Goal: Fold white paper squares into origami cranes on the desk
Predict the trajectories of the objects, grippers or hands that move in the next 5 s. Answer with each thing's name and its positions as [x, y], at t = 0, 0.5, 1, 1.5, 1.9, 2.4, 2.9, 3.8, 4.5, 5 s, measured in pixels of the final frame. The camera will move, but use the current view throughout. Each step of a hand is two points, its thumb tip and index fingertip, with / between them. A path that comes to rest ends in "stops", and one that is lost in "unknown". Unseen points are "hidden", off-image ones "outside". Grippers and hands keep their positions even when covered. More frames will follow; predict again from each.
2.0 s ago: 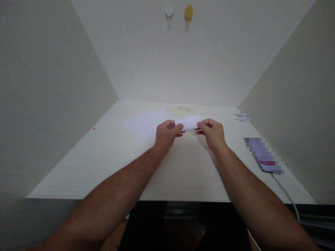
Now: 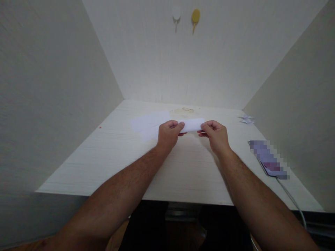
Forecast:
white folded origami paper: [192, 125] [196, 150] [192, 139] [191, 140] [190, 139] [191, 138] [191, 143] [196, 134] [191, 134] [189, 135]
left hand: [184, 122]/[182, 128] [191, 141]/[186, 144] [192, 131]/[189, 132] [188, 127]/[186, 131] [187, 126]/[186, 129] [191, 129]/[185, 134] [195, 134]/[191, 138] [186, 135]/[185, 139] [188, 131]/[185, 129] [187, 127]/[186, 128]
right hand: [201, 124]/[203, 125] [191, 142]/[194, 144] [192, 131]/[195, 134] [194, 129]/[198, 133] [194, 130]/[197, 133] [195, 128]/[198, 132] [194, 128]/[195, 131] [204, 125]/[204, 127] [191, 133]/[191, 133] [197, 135]/[191, 132]

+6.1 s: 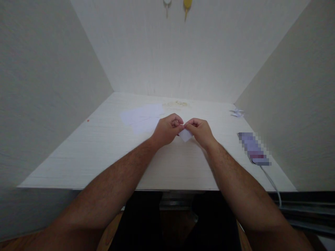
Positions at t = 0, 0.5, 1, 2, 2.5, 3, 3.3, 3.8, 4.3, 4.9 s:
white folded origami paper: [185, 134] [184, 133] [179, 128] [185, 136] [182, 140] stops
left hand: [185, 127]/[182, 125] [182, 127]/[180, 125] [179, 124]/[180, 121] [179, 134]/[183, 133] [176, 138]/[181, 140] stops
right hand: [184, 125]/[186, 128] [183, 125]/[190, 132] [180, 133]/[184, 129] [187, 132]/[188, 133] [186, 135]/[187, 134] [186, 134]/[186, 135] [190, 139]/[186, 140] [189, 141]/[187, 141] [191, 141]/[185, 142] [191, 142]/[185, 142]

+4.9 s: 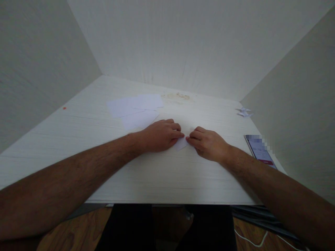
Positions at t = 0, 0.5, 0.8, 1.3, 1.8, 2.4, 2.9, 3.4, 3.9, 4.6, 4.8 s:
white folded origami paper: [182, 143] [185, 142] [185, 142] [192, 132] [187, 140] [186, 141] [185, 146] [183, 146] [184, 147] [187, 144] [187, 144]
left hand: [179, 138]/[183, 138] [179, 138]/[183, 138] [176, 136]/[183, 138] [179, 133]/[180, 131] [179, 143]/[183, 144] [178, 142]/[182, 142] [177, 142]/[182, 142] [178, 142]/[181, 142] [178, 144]/[187, 141] stops
right hand: [194, 143]/[187, 142] [205, 145]/[200, 145] [195, 147]/[192, 141] [190, 133]/[189, 135] [190, 139]/[191, 139] [189, 138]/[192, 139] [193, 142]/[187, 142] [195, 145]/[187, 143] [195, 147]/[189, 145] [205, 145]/[197, 141] [201, 148]/[190, 143]

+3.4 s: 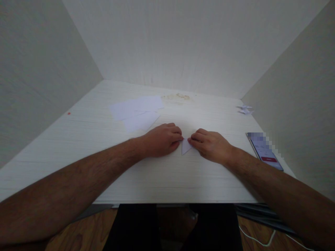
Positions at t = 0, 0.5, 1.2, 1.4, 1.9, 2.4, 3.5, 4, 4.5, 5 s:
white folded origami paper: [185, 146] [186, 147] [189, 144] [188, 144] [188, 139] [183, 124] [184, 123] [182, 123] [185, 121] [184, 120]
left hand: [179, 142]/[183, 142] [180, 145]/[189, 141] [180, 142]/[189, 141] [179, 141]/[188, 141] [183, 140]/[185, 133] [181, 121]/[177, 119] [182, 120]/[180, 120] [182, 120]/[181, 119] [186, 120]/[182, 121] [186, 119]/[180, 122]
right hand: [197, 145]/[189, 142] [197, 146]/[190, 145] [207, 145]/[199, 140] [203, 147]/[192, 143] [193, 144]/[192, 138] [185, 128]/[185, 124] [185, 124]/[182, 124] [182, 126]/[182, 122] [183, 122]/[184, 120] [182, 124]/[184, 121]

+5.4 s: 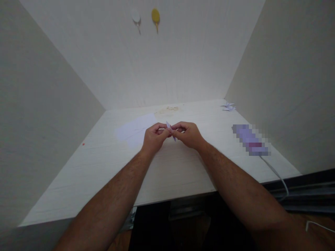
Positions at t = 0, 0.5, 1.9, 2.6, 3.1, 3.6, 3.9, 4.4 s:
right hand: [169, 132]/[171, 130] [172, 131]/[170, 129] [179, 132]/[172, 131] [173, 134]/[178, 135] [174, 130]/[179, 132] [173, 132]/[178, 134] [173, 134]/[178, 136] [173, 131]/[176, 133]

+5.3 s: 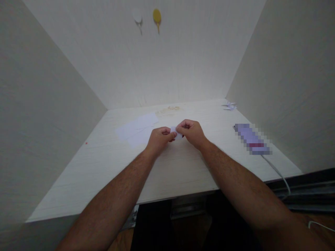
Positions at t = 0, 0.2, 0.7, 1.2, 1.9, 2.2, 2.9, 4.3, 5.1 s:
white folded origami paper: [176, 132] [176, 134] [178, 138] [176, 135] [173, 137] [176, 140] [180, 146] stops
left hand: [178, 133]/[174, 135] [177, 134]/[174, 136] [178, 137]/[174, 139] [174, 133]/[170, 136] [172, 134]/[176, 132] [174, 138]/[177, 133] [175, 147]/[179, 147] [176, 146]/[179, 144] [177, 147]/[180, 144]
right hand: [176, 129]/[178, 131] [176, 130]/[178, 132] [175, 131]/[180, 134] [176, 130]/[181, 132] [180, 138]/[177, 133] [181, 140]/[179, 138] [185, 148]/[182, 144] [181, 144]/[184, 141] [182, 143]/[184, 144]

